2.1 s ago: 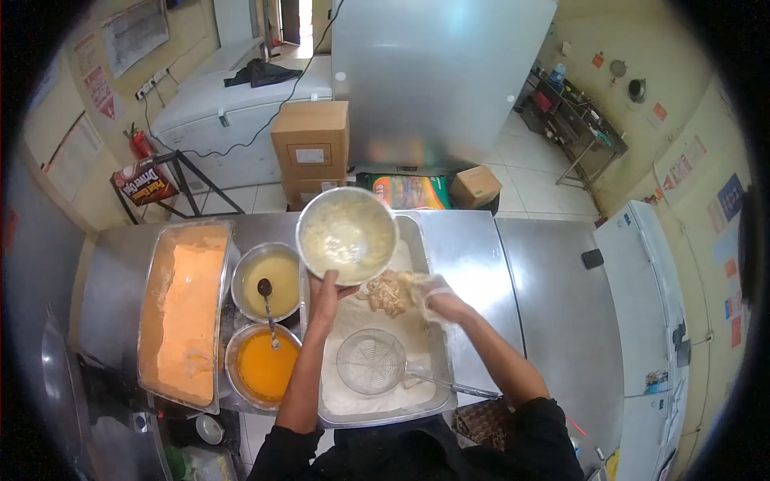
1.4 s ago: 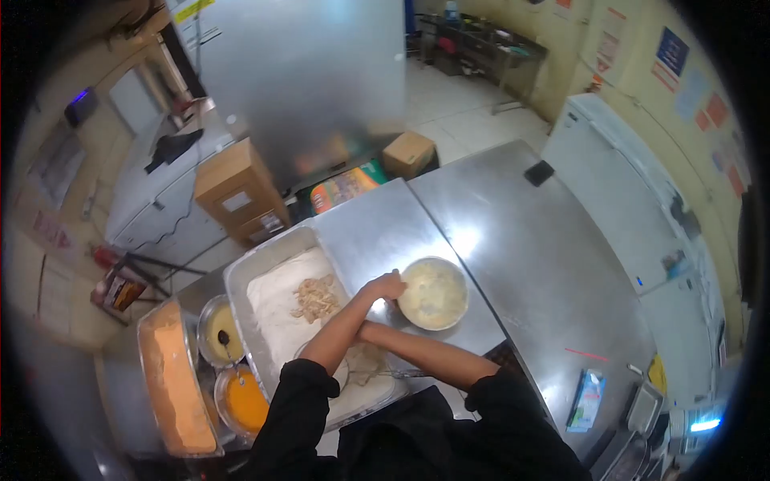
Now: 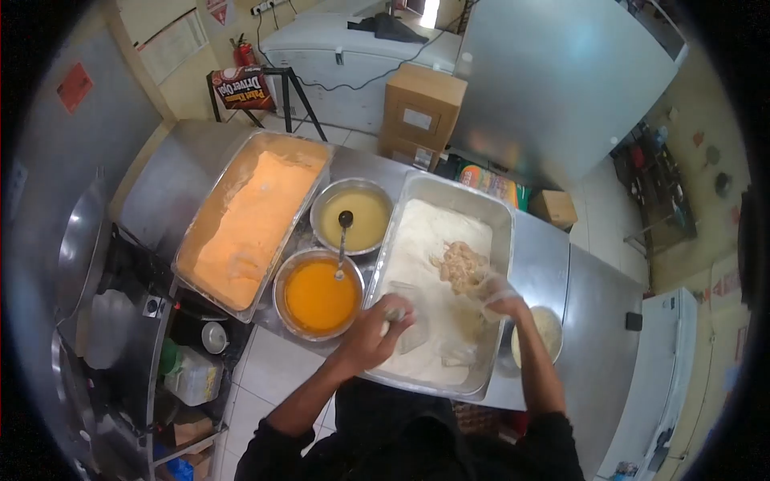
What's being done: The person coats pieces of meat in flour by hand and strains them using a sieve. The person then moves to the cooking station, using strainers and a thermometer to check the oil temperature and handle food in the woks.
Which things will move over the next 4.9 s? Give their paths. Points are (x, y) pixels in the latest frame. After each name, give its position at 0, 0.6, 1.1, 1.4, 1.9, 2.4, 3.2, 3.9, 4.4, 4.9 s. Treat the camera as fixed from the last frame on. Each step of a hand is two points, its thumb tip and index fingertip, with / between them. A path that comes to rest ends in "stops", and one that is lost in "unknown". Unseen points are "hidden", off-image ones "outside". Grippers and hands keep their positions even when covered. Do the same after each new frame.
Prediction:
long-handled wire sieve: (431, 319) (254, 247) (215, 257) (221, 258) (219, 263) stops
pile of meat pieces: (462, 267) (462, 267) (462, 267) (462, 267) (460, 261) (442, 266) (413, 250) (424, 260) (433, 268) (411, 284)
left hand: (411, 310)/(406, 301) (144, 328)/(155, 317) (195, 293)/(199, 292) (206, 293)/(208, 289) (201, 292)/(209, 286) (204, 293)/(212, 288) stops
right hand: (474, 300)/(470, 289) (399, 323)/(413, 283) (378, 320)/(389, 295) (436, 290)/(425, 285) (452, 265)/(470, 249) (446, 279)/(445, 262) (403, 243)/(411, 248) (396, 311)/(398, 288) (441, 288)/(435, 263) (424, 290)/(427, 278)

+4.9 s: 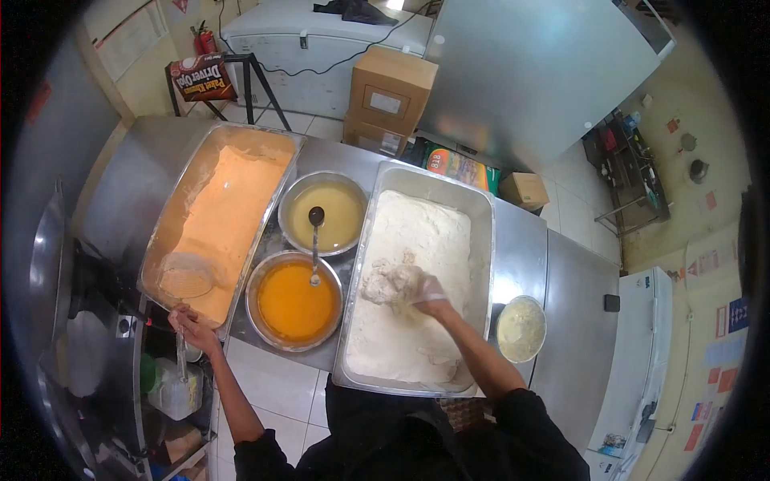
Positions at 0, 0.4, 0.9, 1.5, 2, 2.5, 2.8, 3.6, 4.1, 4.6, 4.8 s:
pile of meat pieces: (391, 283) (388, 266) (394, 279) (391, 268) (398, 239) (393, 251) (393, 251) (398, 242) (397, 255) (391, 240) (399, 235)
right hand: (406, 290)/(408, 277) (390, 271)/(394, 258) (424, 307)/(418, 282) (392, 288)/(385, 261) (407, 248)/(407, 239) (396, 333)/(389, 314) (380, 307)/(374, 285) (407, 252)/(409, 247) (414, 299)/(418, 284) (379, 257)/(387, 229) (404, 242)/(412, 230)

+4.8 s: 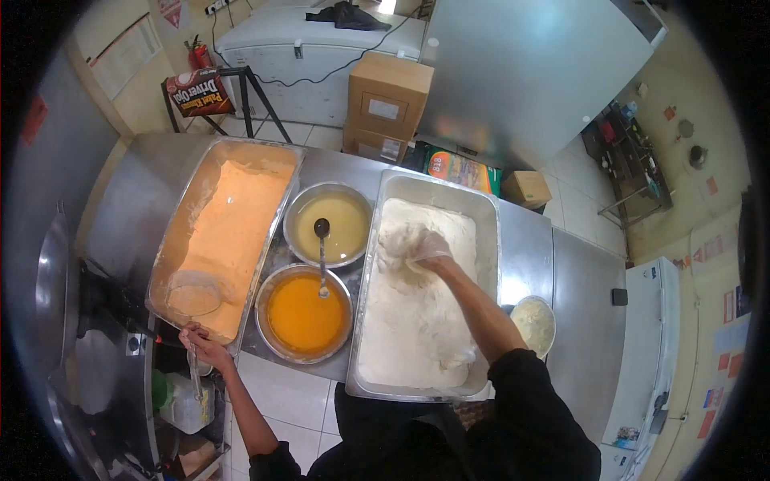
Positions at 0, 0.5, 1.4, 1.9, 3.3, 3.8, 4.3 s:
pile of meat pieces: (405, 243) (404, 261) (397, 267) (408, 263) (407, 281) (405, 274) (411, 242)
right hand: (411, 249)/(417, 237) (453, 242)/(445, 232) (404, 291)/(400, 264) (413, 299)/(405, 276) (450, 273)/(451, 270) (412, 290)/(416, 286) (424, 240)/(430, 232)

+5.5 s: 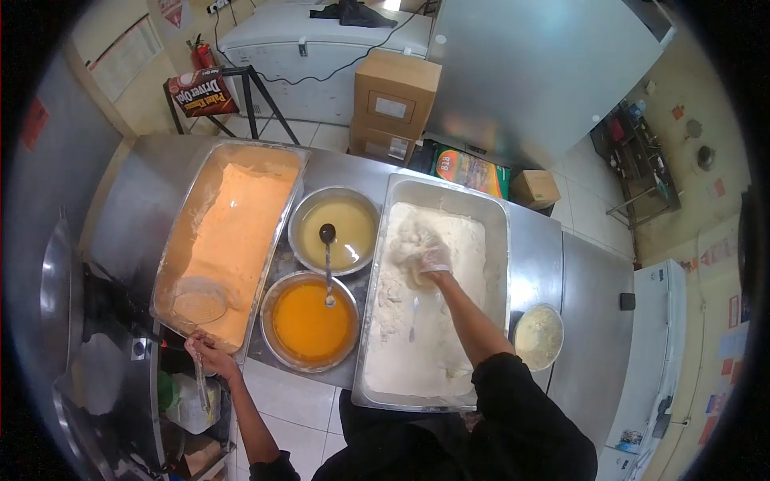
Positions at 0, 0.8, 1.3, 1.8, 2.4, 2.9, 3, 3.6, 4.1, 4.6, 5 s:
pile of meat pieces: (409, 250) (421, 233) (415, 252) (408, 257) (408, 282) (407, 283) (408, 283) (403, 270) (400, 291) (398, 290) (407, 310)
right hand: (411, 255)/(412, 243) (432, 244)/(442, 232) (455, 282)/(460, 273) (420, 243)/(422, 238) (419, 282)/(423, 278) (430, 316)/(431, 304) (419, 318)/(423, 308) (409, 268)/(416, 251) (414, 309)/(414, 291) (393, 275)/(402, 266) (407, 344)/(394, 303)

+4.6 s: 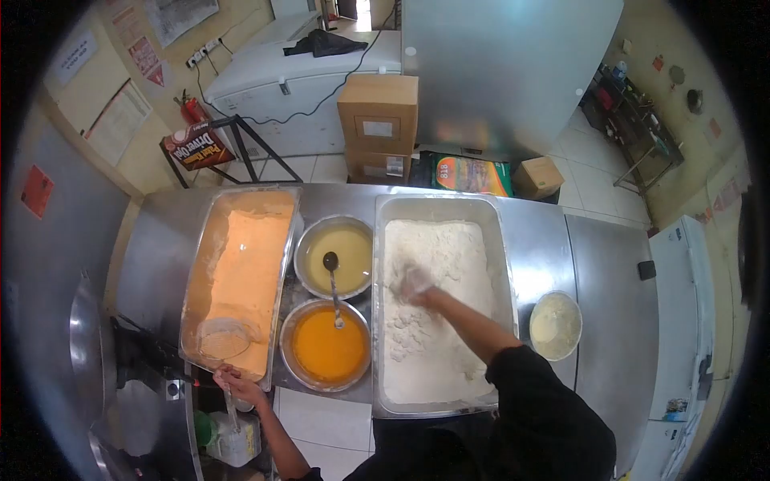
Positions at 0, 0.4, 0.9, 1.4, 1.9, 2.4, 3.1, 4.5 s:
long-handled wire sieve: (224, 338) (224, 338) (224, 340) (221, 340) (222, 340) (224, 340) (223, 321) (429, 262)
pile of meat pieces: (407, 303) (411, 321) (420, 286) (410, 318) (407, 327) (410, 336) (418, 329) (409, 330)
left hand: (220, 372)/(229, 370) (219, 371)/(230, 370) (221, 372)/(228, 369) (219, 372)/(227, 368) (218, 372)/(228, 370) (220, 372)/(228, 368) (190, 351)/(204, 352) (353, 297)/(364, 290)
right hand: (399, 289)/(407, 280) (415, 353)/(395, 316) (433, 288)/(434, 282) (421, 321)/(422, 308) (398, 292)/(398, 274) (421, 342)/(408, 314) (452, 324)/(447, 304) (406, 344)/(400, 313)

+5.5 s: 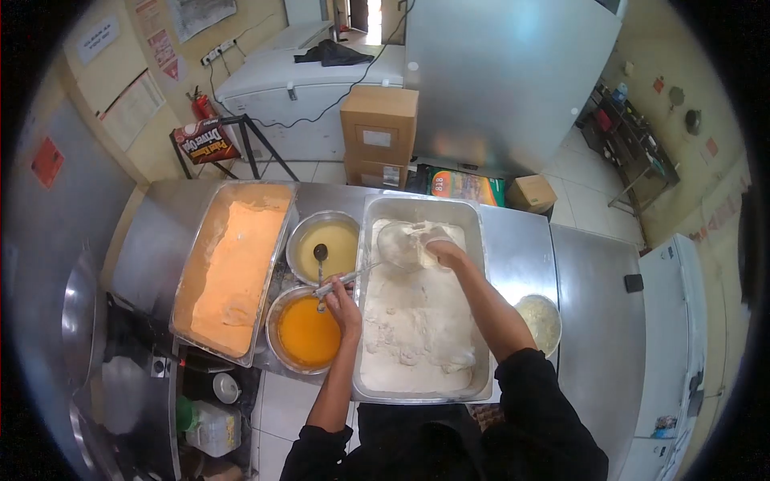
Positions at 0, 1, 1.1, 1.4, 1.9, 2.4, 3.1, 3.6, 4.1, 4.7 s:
right hand: (419, 238)/(414, 231) (383, 353)/(373, 334) (380, 347)/(375, 332) (402, 298)/(401, 288) (432, 258)/(435, 250) (398, 362)/(393, 336) (418, 268)/(420, 266) (437, 245)/(430, 239) (371, 367)/(373, 338) (417, 280)/(408, 276)

